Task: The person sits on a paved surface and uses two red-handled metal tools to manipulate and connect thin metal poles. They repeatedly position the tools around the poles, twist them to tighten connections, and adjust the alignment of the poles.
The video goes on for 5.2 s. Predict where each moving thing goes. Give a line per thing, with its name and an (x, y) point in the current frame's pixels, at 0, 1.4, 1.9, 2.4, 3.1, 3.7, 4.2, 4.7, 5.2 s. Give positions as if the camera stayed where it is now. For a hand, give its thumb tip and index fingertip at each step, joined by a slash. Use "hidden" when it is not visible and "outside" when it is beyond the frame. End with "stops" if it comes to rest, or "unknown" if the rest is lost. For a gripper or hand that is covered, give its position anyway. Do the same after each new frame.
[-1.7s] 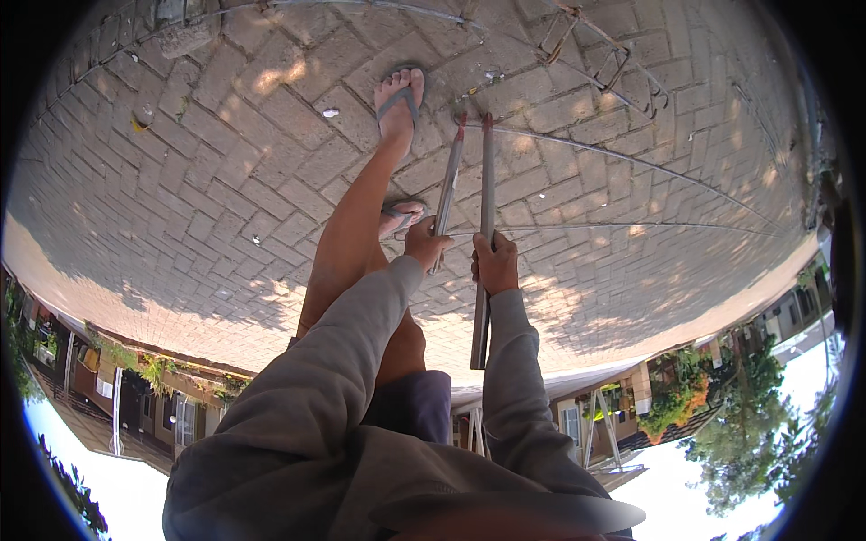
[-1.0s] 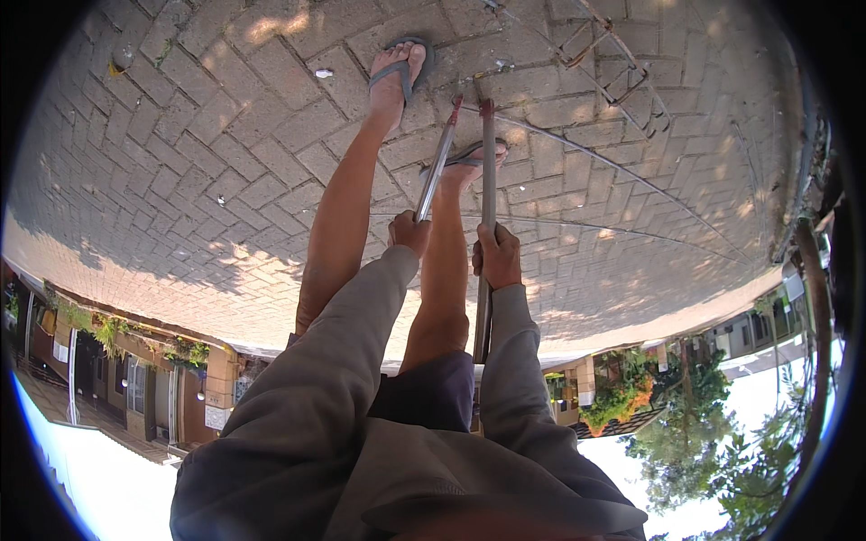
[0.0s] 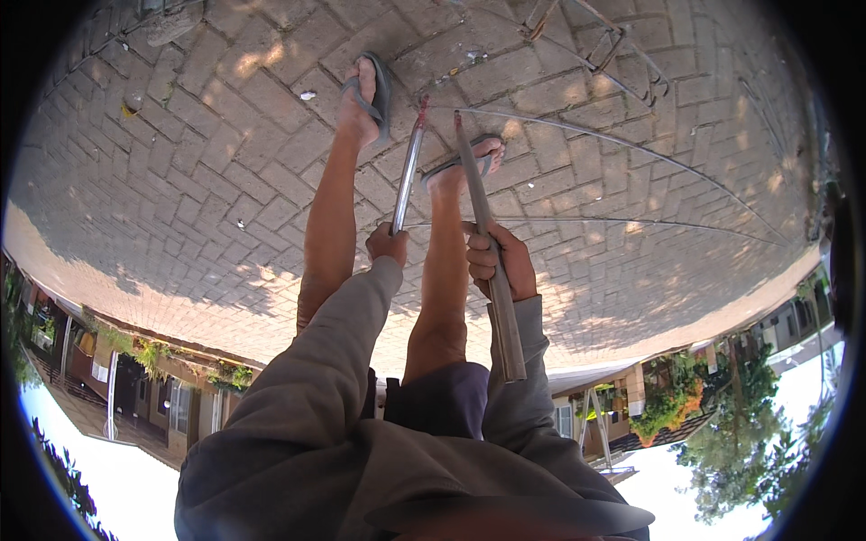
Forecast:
shiny chrome bending tool with red head: (407, 170) (420, 193) (427, 204) (424, 195) (432, 190) (431, 192) (412, 177) (411, 175) (407, 169)
long dull grey pipe bending tool with red tip: (484, 227) (375, 217) (482, 233) (422, 228) (384, 215) (384, 209) (365, 198) (370, 197) (372, 204)
long thin metal rod: (629, 145) (594, 134) (607, 142) (594, 139) (593, 144) (607, 152) (612, 157) (624, 165) (626, 162)
left hand: (406, 233)/(398, 235) (421, 249)/(411, 254) (433, 264)/(425, 269) (431, 252)/(427, 260) (432, 262)/(423, 263) (421, 248)/(412, 239) (410, 223)/(402, 207) (418, 223)/(406, 213) (414, 213)/(407, 198)
right hand: (489, 223)/(464, 228) (363, 196)/(361, 211) (484, 220)/(471, 235) (414, 217)/(410, 237) (415, 210)/(380, 209) (357, 205)/(373, 213) (353, 187)/(366, 205) (359, 184)/(369, 205) (355, 197)/(373, 216)

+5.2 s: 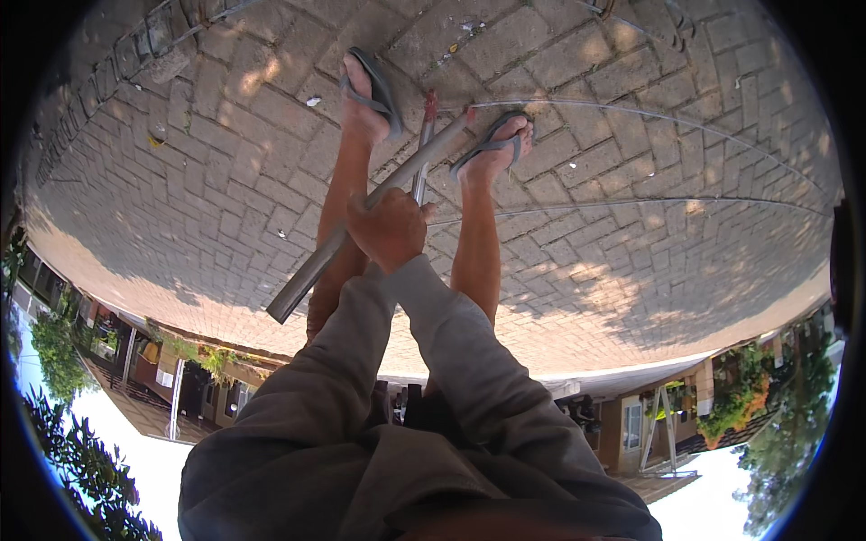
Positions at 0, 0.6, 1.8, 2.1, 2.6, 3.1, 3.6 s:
shiny chrome bending tool with red head: (422, 160) (420, 148) (421, 166) (442, 177) (482, 213) (554, 210) (585, 235)
long dull grey pipe bending tool with red tip: (376, 200) (389, 206) (393, 216) (395, 212) (380, 205) (431, 238) (431, 287)
long thin metal rod: (663, 115) (650, 106) (624, 95) (631, 94) (641, 92) (659, 131) (606, 138)
left hand: (434, 206)/(428, 191) (424, 200)/(420, 182) (411, 205)/(423, 175) (390, 229)/(400, 183) (373, 244)/(378, 227) (438, 270)/(439, 270) (436, 326)/(451, 309)
right hand: (354, 195)/(382, 213) (373, 200)/(401, 212) (411, 206)/(411, 212) (440, 229)/(452, 233) (490, 268)/(504, 272) (557, 275)/(566, 279) (589, 298)/(599, 306)

